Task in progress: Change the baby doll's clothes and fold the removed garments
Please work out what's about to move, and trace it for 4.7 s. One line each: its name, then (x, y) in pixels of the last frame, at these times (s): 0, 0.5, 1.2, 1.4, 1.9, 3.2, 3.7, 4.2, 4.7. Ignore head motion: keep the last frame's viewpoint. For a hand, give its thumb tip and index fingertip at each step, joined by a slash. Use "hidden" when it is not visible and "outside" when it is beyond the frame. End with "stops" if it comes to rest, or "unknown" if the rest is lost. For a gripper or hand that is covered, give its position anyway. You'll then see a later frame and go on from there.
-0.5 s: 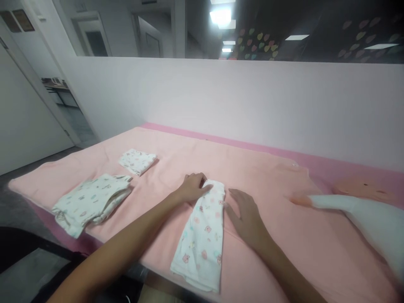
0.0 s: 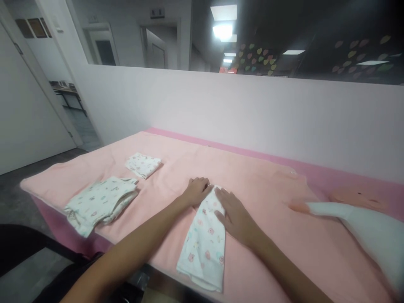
white baby garment with pink print: (205, 239) (207, 240) (212, 230) (212, 229) (207, 249) (207, 244) (203, 258) (202, 271) (215, 270)
left hand: (213, 185)/(208, 191) (221, 205)/(223, 204) (217, 289)/(232, 251) (214, 292)/(229, 250) (204, 226)/(206, 233) (200, 228)/(197, 220) (199, 231)/(204, 227) (199, 231)/(193, 237) (215, 255)/(215, 237)
right hand: (218, 213)/(215, 192) (220, 213)/(224, 189) (218, 200)/(222, 200) (218, 198)/(218, 196) (217, 218)/(220, 211) (220, 213)/(221, 206) (220, 267)/(209, 254) outside/(205, 294) (221, 281)/(218, 243)

